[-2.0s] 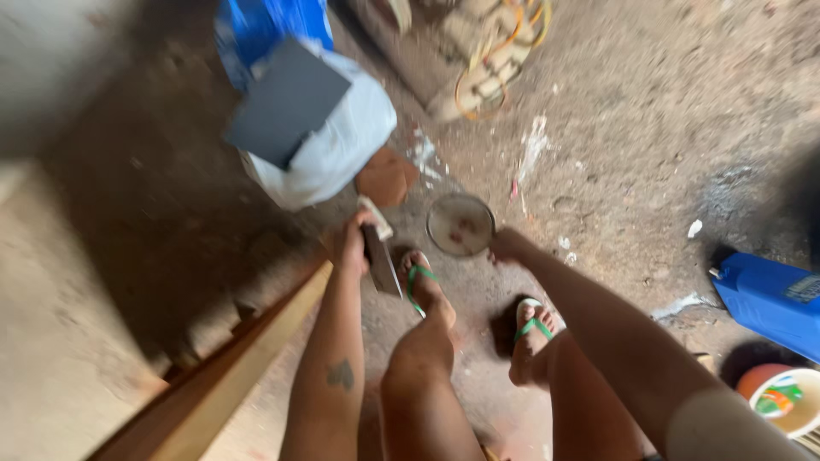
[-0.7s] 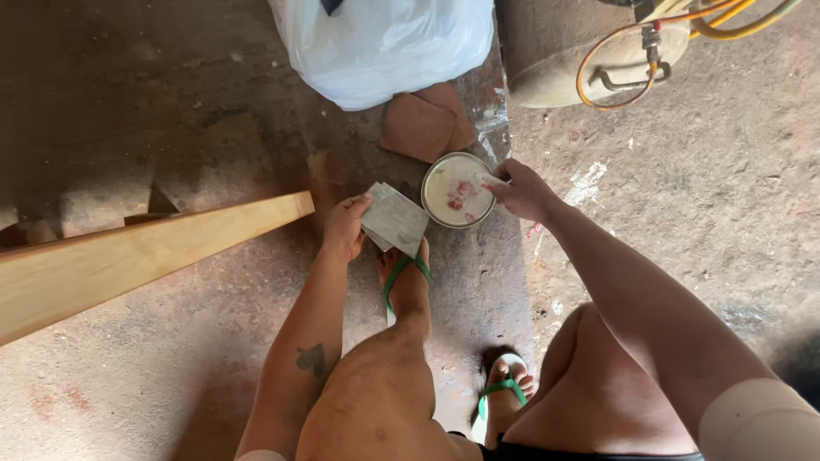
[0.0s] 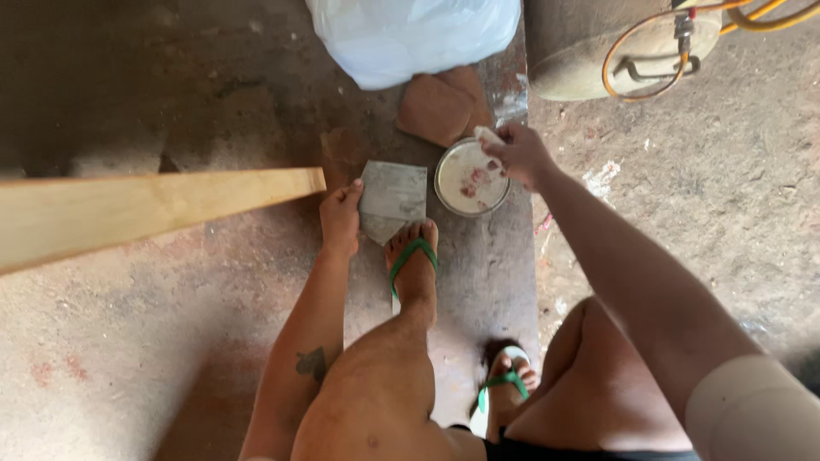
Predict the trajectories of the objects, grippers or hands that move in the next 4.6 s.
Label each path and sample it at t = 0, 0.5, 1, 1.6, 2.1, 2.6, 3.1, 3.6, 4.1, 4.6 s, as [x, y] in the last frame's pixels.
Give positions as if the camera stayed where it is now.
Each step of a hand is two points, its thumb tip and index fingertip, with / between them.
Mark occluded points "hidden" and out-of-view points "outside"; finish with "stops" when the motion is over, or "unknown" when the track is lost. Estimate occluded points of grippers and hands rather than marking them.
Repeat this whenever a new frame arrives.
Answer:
small white tube with red label: [489, 137] [494, 188] [483, 187] [483, 191] [483, 187] [483, 184] [492, 189] [478, 102] [461, 95] [461, 95]
larger gray metal scraper plate: [395, 191] [386, 165] [386, 165] [386, 165] [386, 165] [386, 165] [386, 165] [386, 165] [395, 161] [449, 178]
smaller gray metal scraper plate: [383, 228] [387, 194] stops
left hand: [356, 181]/[364, 192] [365, 189]/[351, 188] [489, 193]/[490, 212] [493, 193]/[496, 220] [494, 194]/[501, 209] [492, 194]/[502, 211] [492, 204]/[496, 223] [443, 195]/[450, 203] [394, 178]/[374, 131] [449, 223]/[444, 209]
right hand: [480, 141]/[485, 139] [486, 188]/[490, 175] [497, 175]/[498, 196] [503, 177]/[491, 209] [498, 173]/[498, 204] [498, 172]/[498, 196] [506, 172]/[506, 203] [506, 98]/[500, 101] [492, 178]/[484, 178] [442, 204]/[457, 160]

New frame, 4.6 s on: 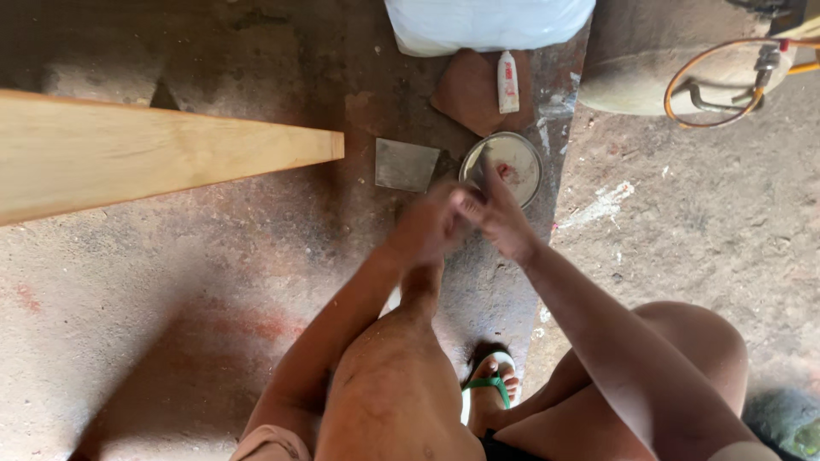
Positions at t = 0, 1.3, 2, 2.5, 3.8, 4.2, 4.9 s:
larger gray metal scraper plate: [480, 173] [517, 208] [546, 223] [527, 237] outside [716, 202] [722, 181]
smaller gray metal scraper plate: [406, 165] [449, 195] [473, 224] [471, 227] outside outside [612, 230]
left hand: [464, 218]/[461, 202] [456, 213]/[460, 209] [473, 239]/[484, 186] [469, 253]/[480, 220] outside outside [559, 238]/[558, 239]
right hand: [462, 198]/[485, 153] [504, 209]/[506, 199] [523, 226]/[523, 216] [505, 239]/[505, 234] outside [658, 263]/[658, 235] [733, 187]/[709, 188]

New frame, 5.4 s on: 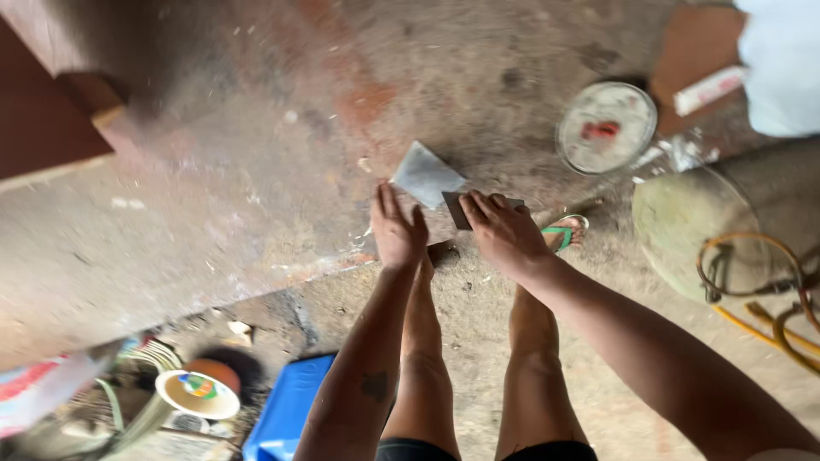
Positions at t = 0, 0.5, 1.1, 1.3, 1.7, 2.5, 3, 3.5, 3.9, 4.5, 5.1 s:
larger gray metal scraper plate: [471, 209] [469, 169] [452, 156] [450, 181] [450, 175] [457, 153] [488, 184] [451, 209] [426, 161] [436, 200] [413, 154]
smaller gray metal scraper plate: [425, 175] [456, 166] [441, 168] [449, 155] [448, 150] [449, 180] [444, 173] [434, 166] [417, 170] [440, 161] [427, 185]
left hand: [414, 200]/[383, 175] [459, 231]/[458, 210] [451, 230]/[453, 192] [458, 224]/[455, 186] [464, 220]/[455, 187] [458, 236]/[456, 198] [435, 182]/[412, 167] [424, 217]/[421, 205] [437, 239]/[438, 206] [454, 244]/[443, 212] [455, 238]/[447, 202]
right hand: [489, 224]/[465, 195] [462, 197]/[451, 159] [470, 181]/[460, 145] [461, 194]/[450, 160] [457, 185]/[449, 149] [472, 182]/[451, 137] [499, 199]/[479, 162] [462, 220]/[450, 196] [437, 187]/[428, 151] [437, 198]/[419, 169] [439, 170]/[412, 139]

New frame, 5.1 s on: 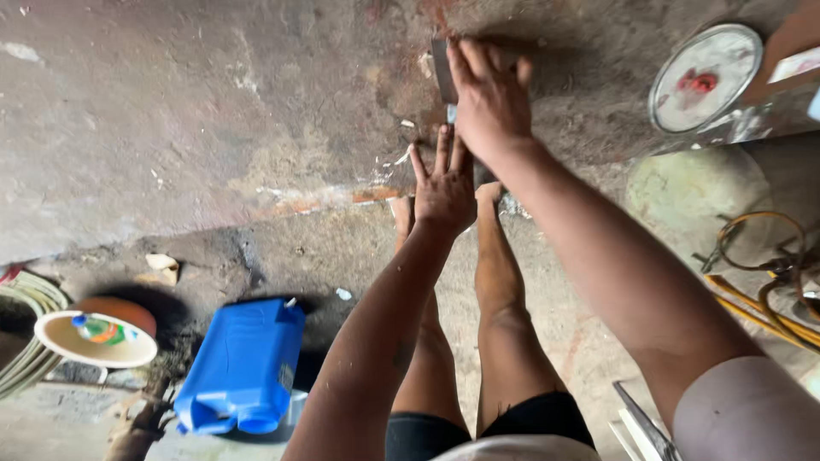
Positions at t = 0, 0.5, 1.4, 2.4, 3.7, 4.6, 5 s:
larger gray metal scraper plate: [451, 69] [466, 100] [456, 85] [511, 83] [474, 124] [483, 107] [464, 116]
smaller gray metal scraper plate: [451, 113] [481, 64] [467, 49] [470, 80] [476, 71] [469, 82] [472, 73]
left hand: [472, 182]/[470, 138] [468, 185]/[469, 142] [480, 185]/[472, 134] [476, 167]/[466, 127] [433, 137]/[427, 146] [436, 125]/[417, 129] [433, 123]/[414, 122]
right hand: [478, 96]/[454, 48] [473, 116]/[462, 64] [474, 106]/[459, 55] [517, 91]/[501, 63] [471, 124]/[475, 98] [499, 112]/[502, 96] [469, 121]/[485, 119]

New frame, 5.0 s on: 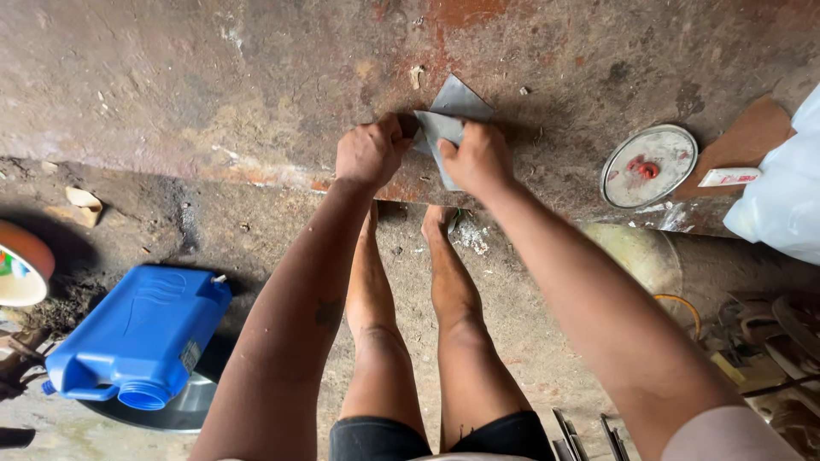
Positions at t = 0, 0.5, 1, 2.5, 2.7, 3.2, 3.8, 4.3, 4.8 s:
larger gray metal scraper plate: [442, 141] [431, 142] [476, 149] [453, 92] [462, 94] [525, 221] [505, 190] [465, 155] [447, 134]
smaller gray metal scraper plate: [459, 104] [458, 113] [446, 119] [427, 142] [429, 145] [446, 110] [446, 128] [441, 128] [422, 126]
left hand: [411, 138]/[394, 132] [414, 140]/[394, 134] [414, 142]/[388, 139] [410, 135]/[396, 131] [404, 128]/[391, 133] [450, 135]/[418, 100] [420, 164]/[420, 142] [417, 144]/[395, 133] [408, 145]/[382, 137]
right hand: [445, 146]/[460, 149] [436, 154]/[440, 150] [477, 153]/[484, 137] [457, 71]/[470, 60] [461, 74]/[466, 71] [531, 214]/[538, 205] [504, 183]/[510, 171] [469, 158]/[473, 152] [447, 132]/[454, 111]

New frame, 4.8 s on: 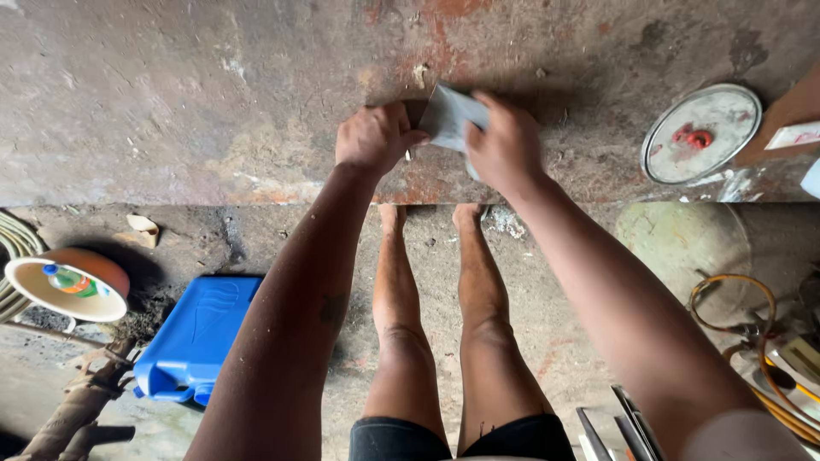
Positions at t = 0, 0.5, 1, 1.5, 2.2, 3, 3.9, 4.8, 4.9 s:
larger gray metal scraper plate: [466, 124] [451, 127] [489, 158] [427, 129] [445, 156] [500, 189] [450, 81] [449, 94] [444, 91]
smaller gray metal scraper plate: [439, 118] [472, 110] [460, 129] [476, 123] [479, 136] [462, 127] [425, 122] [434, 122] [432, 138]
left hand: [427, 140]/[399, 135] [432, 141]/[404, 133] [421, 135]/[400, 128] [415, 128]/[389, 117] [469, 95]/[467, 80] [448, 74]/[437, 82] [425, 145]/[397, 137] [429, 138]/[415, 139] [418, 135]/[415, 136]
right hand: [466, 122]/[471, 98] [453, 136]/[455, 136] [493, 169]/[495, 168] [426, 137]/[427, 131] [447, 163]/[444, 160] [495, 178]/[500, 168] [450, 74]/[476, 49] [450, 107]/[457, 92] [441, 93]/[451, 70]

